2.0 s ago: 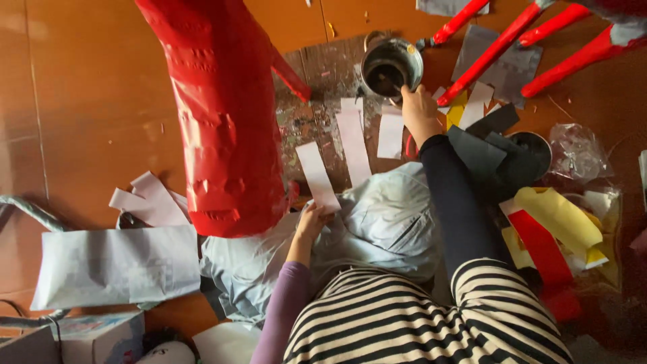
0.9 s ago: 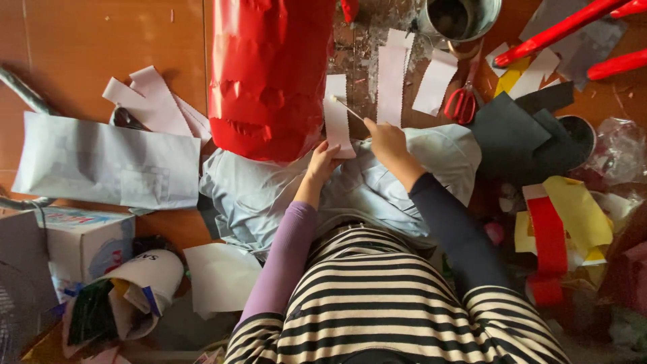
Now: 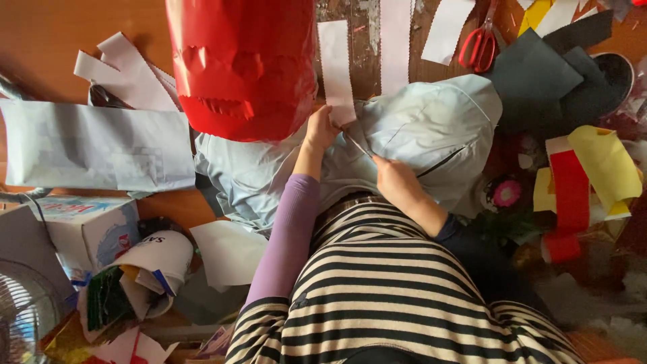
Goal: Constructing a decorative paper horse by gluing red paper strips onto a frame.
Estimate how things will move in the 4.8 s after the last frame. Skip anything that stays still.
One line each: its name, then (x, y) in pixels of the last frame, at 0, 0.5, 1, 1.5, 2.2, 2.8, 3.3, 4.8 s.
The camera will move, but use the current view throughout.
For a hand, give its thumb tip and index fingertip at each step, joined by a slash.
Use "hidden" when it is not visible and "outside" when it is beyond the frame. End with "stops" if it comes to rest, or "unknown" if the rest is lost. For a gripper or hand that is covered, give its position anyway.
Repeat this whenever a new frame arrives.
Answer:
thin glue brush: (359, 147) (375, 131) (341, 55) (365, 70) (435, 14) hidden hidden hidden
red paper strip with white back: (337, 73) (339, 76) (342, 82) (341, 85) (346, 84) (332, 143) (354, 136) (337, 191)
left hand: (331, 103)/(339, 102) (333, 106)/(343, 104) (337, 110)/(349, 107) (336, 112)/(347, 110) (339, 110)/(350, 107) (327, 128)/(336, 126) (294, 124)/(278, 101) (324, 189)/(315, 173)
right hand: (381, 165)/(375, 157) (398, 158)/(383, 137) (361, 90)/(350, 71) (382, 97)/(373, 82) (435, 49)/(434, 26) (349, 154)/(337, 147) (370, 138)/(365, 128) (340, 172)/(338, 155)

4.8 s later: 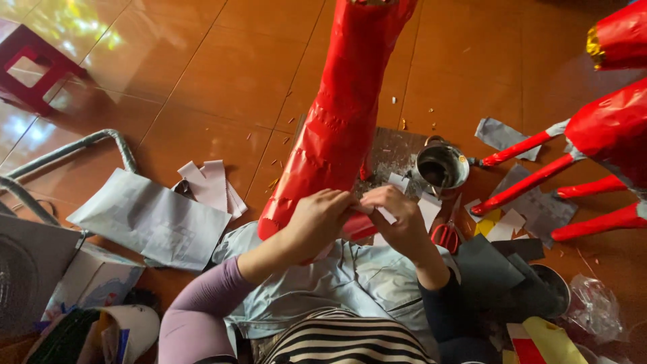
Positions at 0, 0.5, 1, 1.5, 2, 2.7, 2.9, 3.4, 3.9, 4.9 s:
red paper horse with woven bamboo head: (334, 116) (334, 116) (334, 116) (334, 116) (334, 116) (325, 117) (324, 119) (323, 121) (326, 115) (322, 137)
red paper strip with white back: (362, 220) (358, 99) (353, 4) (358, 17) (356, 19) (345, 17) (344, 18) (343, 23) (343, 15) hidden
left hand: (356, 216)/(354, 203) (283, 74)/(283, 75) outside outside outside outside outside (325, 6)/(337, 3) (323, 7)/(332, 0) (265, 47)/(285, 47)
right hand: (366, 211)/(368, 200) (415, 134)/(414, 120) (426, 25)/(424, 38) (400, 42)/(390, 39) (395, 36)/(377, 36) (376, 34)/(362, 30) (373, 34)/(355, 30) (378, 41)/(377, 44) (396, 5)/outside (395, 70)/(392, 56)

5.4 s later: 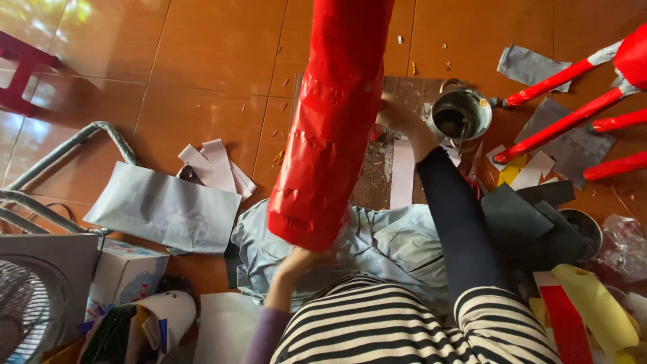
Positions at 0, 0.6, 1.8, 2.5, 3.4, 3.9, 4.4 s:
red paper horse with woven bamboo head: (334, 111) (392, 63) (355, 91) (335, 54) stops
red paper strip with white back: (402, 175) (402, 175) (402, 175) (398, 174) (414, 183) (420, 183) (429, 191)
left hand: (324, 245)/(330, 240) (319, 184)/(310, 159) (314, 156)/(311, 145) (337, 228)/(337, 225) (337, 224)/(343, 227) unknown
right hand: (366, 118)/(361, 102) (374, 138)/(380, 125) (375, 149)/(380, 132) (381, 209)/(389, 196) (392, 196)/(394, 194) (389, 195)/(388, 188) (396, 192)/(395, 186)

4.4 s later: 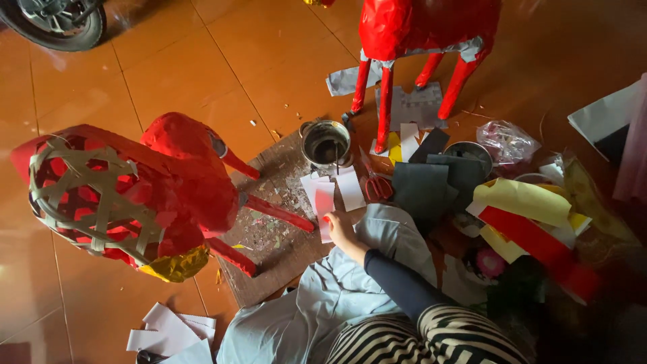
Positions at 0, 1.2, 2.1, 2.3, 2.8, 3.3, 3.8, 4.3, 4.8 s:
thin glue brush: (337, 154) (345, 141) (330, 160) (338, 151) (327, 158) (327, 161) (328, 154) (329, 157) (323, 157)
red paper strip with white back: (325, 210) (304, 255) stops
left hand: outside/(319, 350) (317, 281)/(317, 268) (313, 273)/(316, 266) stops
right hand: (331, 219)/(325, 215) (337, 172)/(342, 148) (352, 181)/(344, 177) (357, 175)/(349, 173) (349, 178)/(341, 178) (346, 182)/(339, 179) stops

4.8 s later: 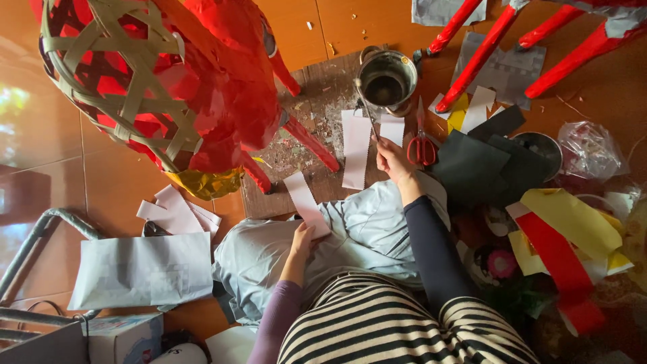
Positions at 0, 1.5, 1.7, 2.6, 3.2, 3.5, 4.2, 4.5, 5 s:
thin glue brush: (367, 109) (355, 165) (333, 216) (300, 206) (314, 224) (324, 191) (301, 168) (302, 170) (384, 122)
red paper strip with white back: (306, 204) (309, 201) (308, 198) (313, 195) (311, 182) (314, 181) (315, 184) (316, 186) (313, 193)
left hand: (315, 224)/(319, 218) (321, 216)/(322, 209) (323, 212)/(322, 201) (330, 213)/(333, 206) (323, 201)/(330, 195) (325, 201)/(332, 194) (324, 202)/(331, 196) (325, 203)/(331, 197) (319, 204)/(325, 199)
right hand: (379, 141)/(371, 139) (392, 199)/(383, 197) (370, 222)/(360, 223) (348, 214)/(334, 201) (358, 233)/(357, 228) (367, 207)/(362, 199) (335, 180)/(326, 172) (334, 184)/(323, 173) (405, 151)/(407, 140)

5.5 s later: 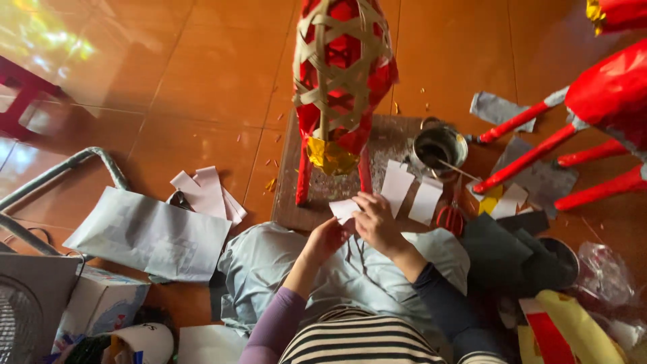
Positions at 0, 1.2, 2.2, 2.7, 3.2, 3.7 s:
red paper horse with woven bamboo head: (342, 86) (342, 86) (342, 86) (334, 69) (327, 63) (340, 73)
red paper strip with white back: (345, 210) hidden outside outside stops
left hand: (334, 217)/(343, 221) outside (284, 51)/(298, 28) (299, 60)/(300, 35) (274, 57)/(274, 32) (276, 80)/(310, 58)
right hand: (357, 219)/(351, 210) outside (394, 30)/(380, 16) (373, 42)/(361, 27) (386, 55)/(375, 31) (397, 60)/(396, 15)

